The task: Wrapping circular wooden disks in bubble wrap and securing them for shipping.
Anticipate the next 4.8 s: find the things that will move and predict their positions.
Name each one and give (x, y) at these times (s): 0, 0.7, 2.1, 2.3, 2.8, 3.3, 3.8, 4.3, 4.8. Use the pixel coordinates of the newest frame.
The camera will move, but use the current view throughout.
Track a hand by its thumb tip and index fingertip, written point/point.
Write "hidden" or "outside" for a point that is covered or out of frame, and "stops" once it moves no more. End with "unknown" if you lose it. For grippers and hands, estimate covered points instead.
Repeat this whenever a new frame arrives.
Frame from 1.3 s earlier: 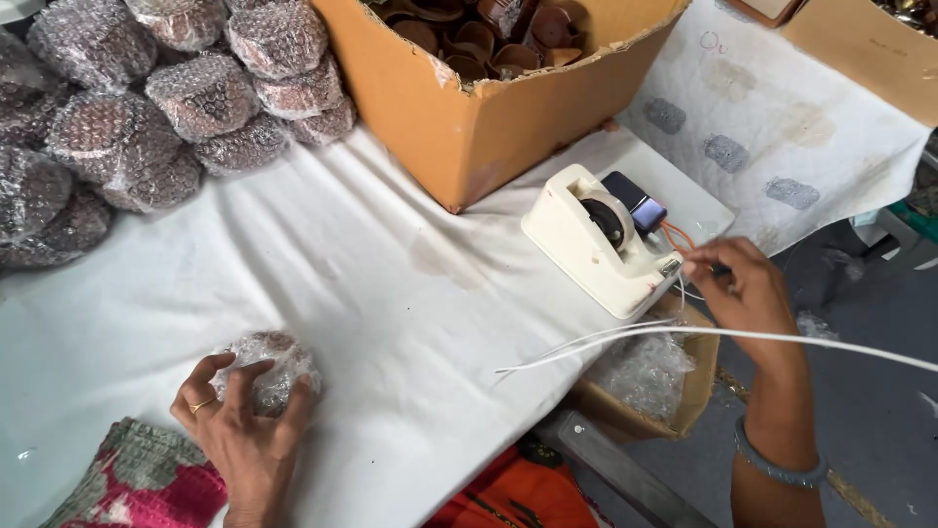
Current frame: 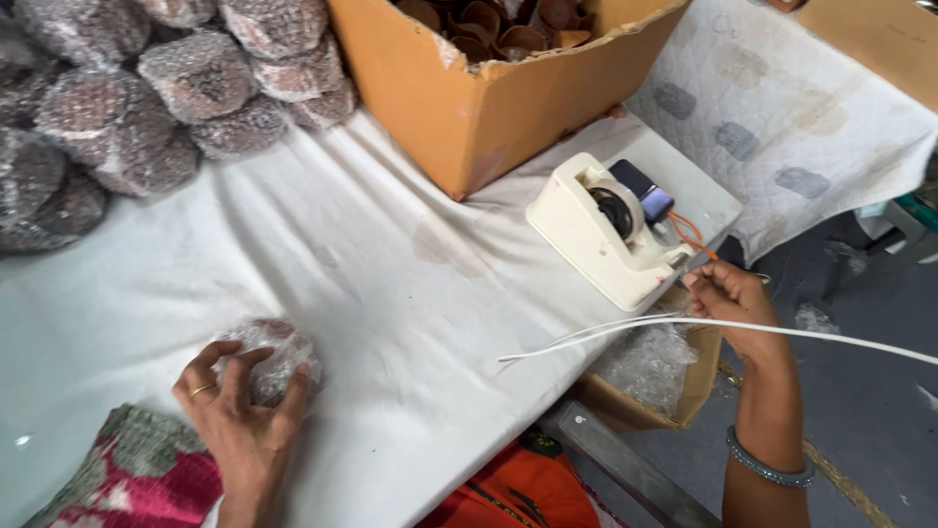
bubble-wrapped bundle of wooden disks: (268, 362) (247, 366) (242, 371) (243, 370) (246, 365) stops
left hand: (303, 378)/(270, 361) (287, 374)/(255, 354) (286, 379)/(255, 356) (284, 381)/(258, 352) (289, 380)/(268, 358) (288, 379)/(266, 363) (292, 376)/(265, 359) (280, 369)/(218, 330) (132, 372)/(165, 342)
right hand: (696, 286)/(689, 287) (370, 418)/(383, 400) (287, 356)/(281, 342) (271, 348)/(262, 339) (249, 342)/(249, 327) (274, 362)/(255, 335) (268, 345)/(275, 336) (262, 320)/(251, 279) (271, 325)/(282, 318)

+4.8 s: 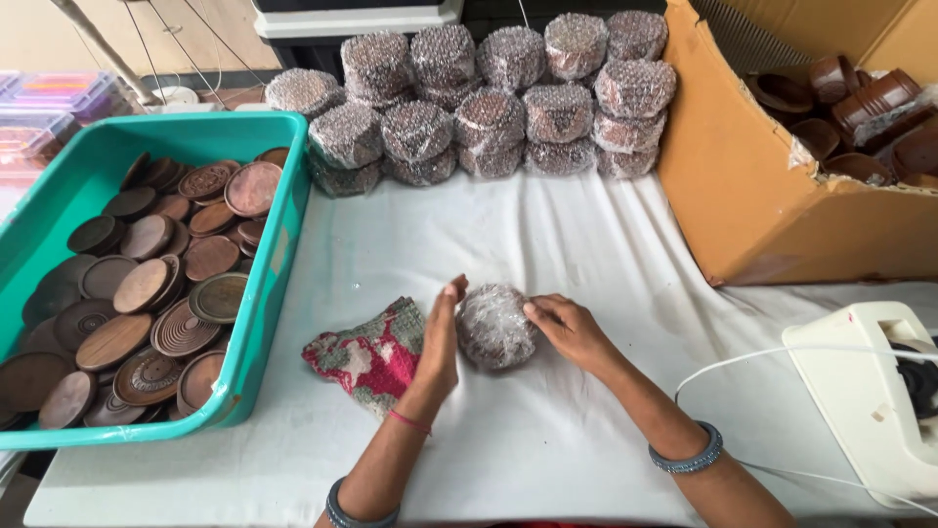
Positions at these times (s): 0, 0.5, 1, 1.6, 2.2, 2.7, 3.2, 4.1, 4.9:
bubble-wrapped bundle of wooden disks: (495, 327) (493, 313) (497, 317) (507, 312) (507, 311) (492, 302) (506, 309) (504, 313) (508, 320)
left hand: (448, 290)/(460, 282) (425, 286)/(454, 263) (427, 288)/(461, 263) (451, 291)/(463, 275) (476, 299)/(495, 301) (476, 316)/(466, 281) (489, 327)/(477, 279) (503, 339)/(475, 281) (505, 335)/(479, 286)
right hand: (528, 310)/(529, 310) (526, 308)/(521, 278) (524, 320)/(524, 281) (524, 324)/(534, 274) (523, 339)/(508, 307) (528, 329)/(554, 255) (524, 323)/(544, 263) (519, 330)/(533, 276) (515, 336)/(535, 281)

